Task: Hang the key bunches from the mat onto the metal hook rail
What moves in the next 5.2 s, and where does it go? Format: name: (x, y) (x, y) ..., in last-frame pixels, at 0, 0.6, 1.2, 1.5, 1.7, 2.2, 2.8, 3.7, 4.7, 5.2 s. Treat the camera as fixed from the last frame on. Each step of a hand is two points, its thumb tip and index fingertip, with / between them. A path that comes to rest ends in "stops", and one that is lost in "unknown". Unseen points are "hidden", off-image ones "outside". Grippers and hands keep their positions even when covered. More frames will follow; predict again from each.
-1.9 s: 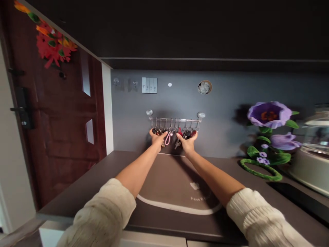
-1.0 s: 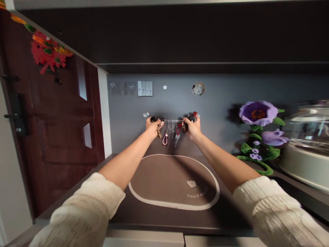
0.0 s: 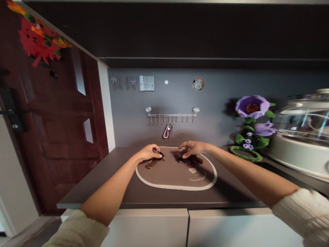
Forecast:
key bunch with pink loop strap: (167, 132) (165, 132) (169, 146) (166, 157) (166, 157) (166, 157) (166, 157) (166, 157) (159, 155) (161, 152)
left hand: (162, 156)/(160, 151) (164, 164)/(162, 152) (159, 146)/(159, 144) (163, 150)/(159, 145) (168, 142)/(157, 149) (147, 146)/(147, 165) (156, 140)/(153, 154) (157, 148)/(158, 149) (157, 146)/(157, 147) (163, 148)/(160, 147)
right hand: (184, 156)/(180, 149) (165, 129)/(168, 129) (169, 144)/(171, 141) (175, 153)/(174, 149) (178, 132)/(182, 147) (193, 145)/(193, 165) (184, 137)/(185, 155) (164, 155)/(164, 155) (162, 152)/(161, 152) (162, 144)/(161, 144)

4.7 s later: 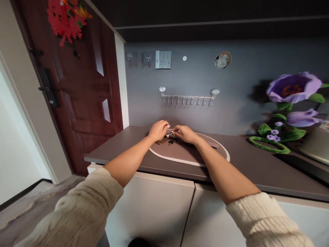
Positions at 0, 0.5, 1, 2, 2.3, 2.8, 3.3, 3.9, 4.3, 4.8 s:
key bunch with pink loop strap: (171, 134) (174, 130) (173, 131) (172, 132) (173, 133) (173, 126) (165, 112) stops
left hand: (169, 126)/(169, 128) (175, 128)/(172, 127) (169, 123)/(170, 124) (167, 121)/(169, 123) (169, 121)/(169, 124) (161, 114)/(161, 119) (156, 118)/(157, 122) (156, 118)/(157, 121) (156, 118)/(157, 122) (163, 121)/(164, 123)
right hand: (174, 133)/(172, 133) (175, 125)/(173, 125) (176, 122)/(175, 122) (173, 124)/(172, 123) (173, 123)/(173, 124) (173, 115)/(174, 117) (169, 102)/(167, 103) (167, 105)/(165, 106) unknown

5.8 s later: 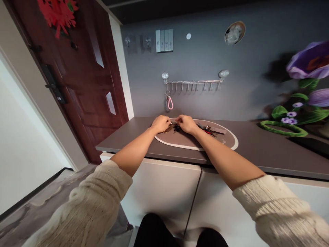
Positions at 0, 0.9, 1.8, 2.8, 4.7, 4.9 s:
small silver key bunch: (172, 124) (172, 118) (175, 119) (175, 118) hidden (172, 98)
left hand: (170, 122)/(170, 124) (171, 113)/(173, 115) (174, 116)/(174, 118) (172, 113)/(173, 115) (166, 114)/(167, 116) (166, 113)/(167, 116)
right hand: (179, 122)/(175, 121) (173, 118)/(172, 119) (178, 112)/(177, 113) (176, 113)/(177, 115) unknown

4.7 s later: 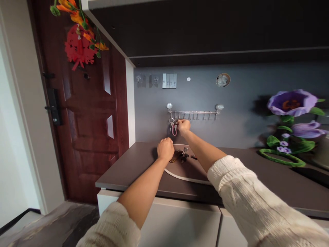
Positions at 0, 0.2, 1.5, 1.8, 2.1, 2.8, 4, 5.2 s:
key bunch with brown-gold fob: (174, 158) (174, 158) (178, 151) (179, 153) (180, 154) (181, 152) (182, 149) (183, 152)
left hand: (170, 141)/(171, 143) (170, 141)/(171, 143) (181, 153)/(179, 152) (181, 154)/(180, 153) (177, 151)/(175, 157) (175, 144)/(176, 147) (180, 140)/(181, 142) (185, 144)/(182, 145)

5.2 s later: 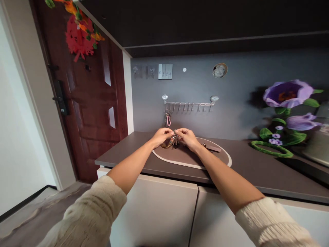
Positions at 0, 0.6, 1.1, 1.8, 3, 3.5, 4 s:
key bunch with brown-gold fob: (173, 139) (172, 138) (173, 130) (172, 115) (172, 118) stops
left hand: (175, 133)/(174, 134) (174, 130)/(173, 131) (168, 126)/(168, 131) (168, 129)/(168, 133) (165, 128)/(166, 132) (164, 129)/(165, 132) (172, 132)/(173, 133)
right hand: (175, 131)/(175, 133) (176, 131)/(178, 133) (180, 121)/(181, 124) (179, 109)/(179, 110) (179, 114)/(178, 115) (182, 119)/(180, 120) (183, 132)/(182, 131)

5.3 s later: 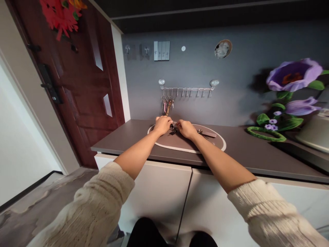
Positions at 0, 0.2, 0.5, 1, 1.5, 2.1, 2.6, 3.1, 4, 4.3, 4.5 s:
small black-headed key bunch: (172, 126) (172, 124) (173, 122) (174, 121) (174, 121) (177, 121) (178, 113) (179, 98) (178, 101) stops
left hand: (172, 121)/(172, 124) (171, 119)/(172, 122) (172, 117)/(172, 120) (174, 117)/(173, 118) (175, 117)/(174, 118) (176, 117)/(177, 118) (172, 118)/(174, 123) stops
right hand: (178, 125)/(176, 125) (178, 124)/(176, 124) (177, 122)/(175, 123) (177, 120)/(175, 121) (176, 120)/(176, 121) (180, 118)/(179, 120) (182, 111)/(180, 114) (182, 97)/(180, 98) unknown

